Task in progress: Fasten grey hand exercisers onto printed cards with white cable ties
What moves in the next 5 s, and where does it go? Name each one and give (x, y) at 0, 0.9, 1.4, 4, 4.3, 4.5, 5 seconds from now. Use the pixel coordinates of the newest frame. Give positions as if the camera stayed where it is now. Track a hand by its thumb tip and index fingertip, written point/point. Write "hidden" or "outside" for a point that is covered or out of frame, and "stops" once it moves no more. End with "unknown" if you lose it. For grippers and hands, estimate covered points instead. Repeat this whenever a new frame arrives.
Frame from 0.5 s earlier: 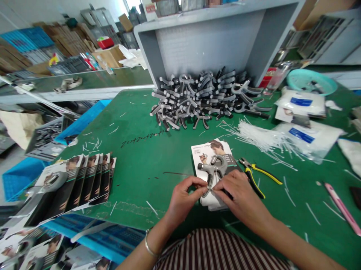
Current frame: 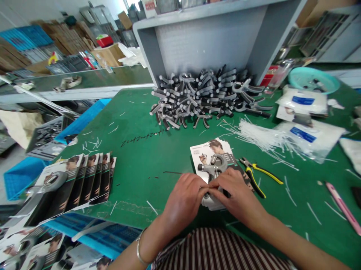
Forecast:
grey hand exerciser: (214, 170) (218, 173) (196, 170) hidden (27, 171) stops
printed card: (214, 176) (223, 176) (200, 169) hidden (44, 174) stops
yellow and black cutting pliers: (256, 173) (256, 172) hidden hidden (257, 180) stops
white cable tie: (208, 189) (212, 190) (191, 190) hidden hidden hidden hidden
left hand: (207, 189)/(207, 191) (207, 184)/(196, 165) (190, 175)/(184, 164) unknown
right hand: (209, 191)/(210, 191) (257, 186)/(262, 168) unknown

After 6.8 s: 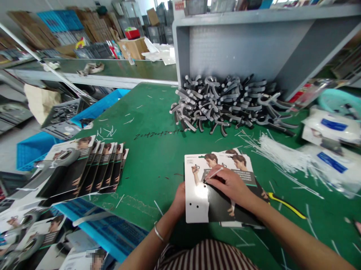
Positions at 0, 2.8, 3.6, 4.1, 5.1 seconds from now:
printed card: (209, 189) (211, 191) (225, 186) (226, 197) (215, 194)
white cable tie: (213, 175) (208, 185) hidden hidden hidden
white cable tie: hidden hidden (264, 146) (276, 151) (213, 165)
left hand: (200, 187)/(199, 184) (194, 186)/(194, 180) (206, 194)/(203, 190) (202, 180)/(204, 176) (204, 177)/(208, 174)
right hand: (207, 180)/(207, 182) (211, 185)/(210, 188) (265, 148)/(263, 150) (278, 144)/(275, 148) (219, 159)/(220, 157)

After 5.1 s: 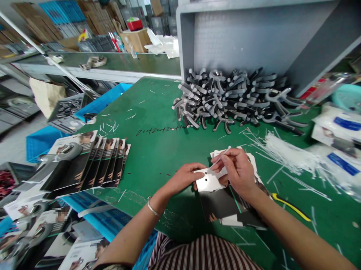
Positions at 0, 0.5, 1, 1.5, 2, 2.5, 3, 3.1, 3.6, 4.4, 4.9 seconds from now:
printed card: (217, 194) (218, 194) (218, 195) (220, 195) (219, 196) (221, 198) (226, 199) (230, 198) (230, 185) (234, 189) (234, 189)
grey hand exerciser: hidden hidden hidden hidden hidden hidden hidden hidden (230, 122) (238, 170) (239, 184)
white cable tie: (216, 164) (212, 169) (209, 172) (208, 174) (207, 175) (208, 180) (212, 178) (229, 178) (248, 203) hidden hidden
left hand: (206, 175)/(210, 172) (197, 171)/(203, 174) (206, 184)/(202, 178) (200, 193)/(203, 195) (208, 192)/(209, 183) (209, 188)/(206, 178) (206, 177)/(205, 172) (210, 175)/(209, 172) (220, 199)/(213, 186) (217, 171)/(222, 159) (224, 187)/(229, 178)
right hand: (223, 157)/(223, 156) (213, 165)/(214, 168) (211, 167)/(213, 169) (210, 171)/(211, 173) (212, 173)/(205, 170) (213, 183)/(207, 181) (220, 180)/(220, 185) (236, 170)/(234, 175) (223, 122)/(225, 120) (256, 172)/(246, 185) (268, 191)/(263, 185)

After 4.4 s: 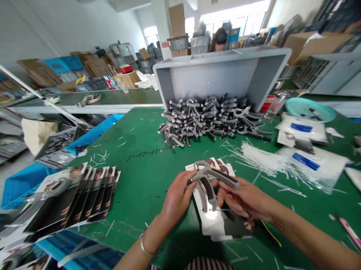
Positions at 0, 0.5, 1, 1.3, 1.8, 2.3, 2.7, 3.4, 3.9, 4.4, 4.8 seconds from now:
printed card: (214, 200) (214, 200) (214, 200) (214, 200) (214, 200) (214, 200) (210, 198) (212, 195) (211, 193) (210, 192) (210, 197)
grey hand exerciser: (210, 180) (216, 193) (214, 192) (214, 192) (213, 193) (211, 194) (205, 186) (205, 189) (204, 189) (204, 189) (205, 193)
white cable tie: hidden hidden (212, 182) (212, 185) (211, 186) (209, 184) (208, 188) hidden hidden hidden hidden
white cable tie: hidden hidden hidden hidden hidden hidden hidden (205, 210) (195, 208) (196, 211) (204, 211)
left hand: (195, 184)/(197, 172) (204, 198)/(208, 189) (210, 183)/(212, 181) (210, 182)/(213, 182) (211, 184)/(213, 183) (208, 180)/(209, 184) (221, 209)/(223, 211) (200, 209)/(201, 203) (190, 207)/(193, 200) (192, 207)/(195, 206) (199, 208)/(202, 210)
right hand: (221, 179)/(217, 192) (239, 195)/(238, 190) (214, 185)/(215, 187) (216, 187)/(215, 192) (214, 188)/(213, 193) (214, 185)/(209, 183) (213, 184)/(209, 180) (213, 214)/(212, 215) (204, 210)/(206, 214) (205, 219)/(203, 222) (213, 220)/(211, 219)

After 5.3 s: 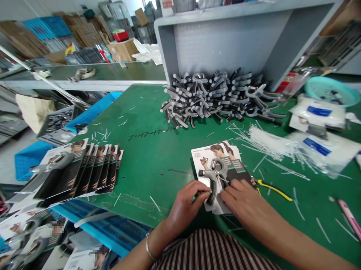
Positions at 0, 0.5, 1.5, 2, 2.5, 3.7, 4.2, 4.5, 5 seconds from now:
left hand: (209, 193)/(211, 193) (211, 193)/(213, 193) (212, 193)/(212, 193) (212, 192)/(210, 191) (213, 193)/(212, 192) (214, 197)/(212, 196) (214, 196)/(212, 196) (215, 195)/(213, 195) (217, 197)/(215, 196)
right hand: (226, 201)/(224, 205) (219, 194)/(220, 196) (221, 193)/(220, 196) (220, 193)/(221, 196) (219, 195)/(219, 197) (220, 197)/(218, 197) (221, 197)/(219, 197) (221, 196)/(220, 197) (221, 198)/(222, 200)

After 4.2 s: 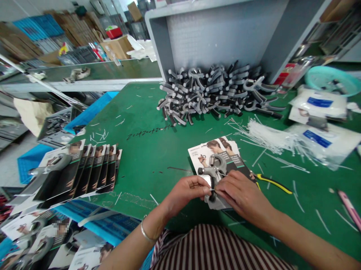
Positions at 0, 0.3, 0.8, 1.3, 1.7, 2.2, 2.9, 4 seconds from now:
printed card: (213, 174) (214, 173) (216, 174) (216, 173) (216, 173) (215, 173) (217, 174) (224, 177)
grey hand exerciser: (214, 172) (215, 172) (216, 172) (216, 172) (216, 172) (217, 171) (215, 169) (223, 170)
left hand: (212, 191)/(210, 191) (213, 190)/(211, 190) (215, 192)/(213, 192) (215, 192)/(214, 191) (215, 191)/(214, 191) (216, 191)/(213, 187) (215, 190)/(216, 185) (222, 176)/(223, 172)
right hand: (219, 192)/(217, 192) (219, 191)/(218, 192) (219, 193)/(220, 194) (219, 192)/(220, 194) (219, 192)/(219, 195) (220, 194)/(218, 193) (221, 187)/(220, 190) (262, 195)/(261, 178)

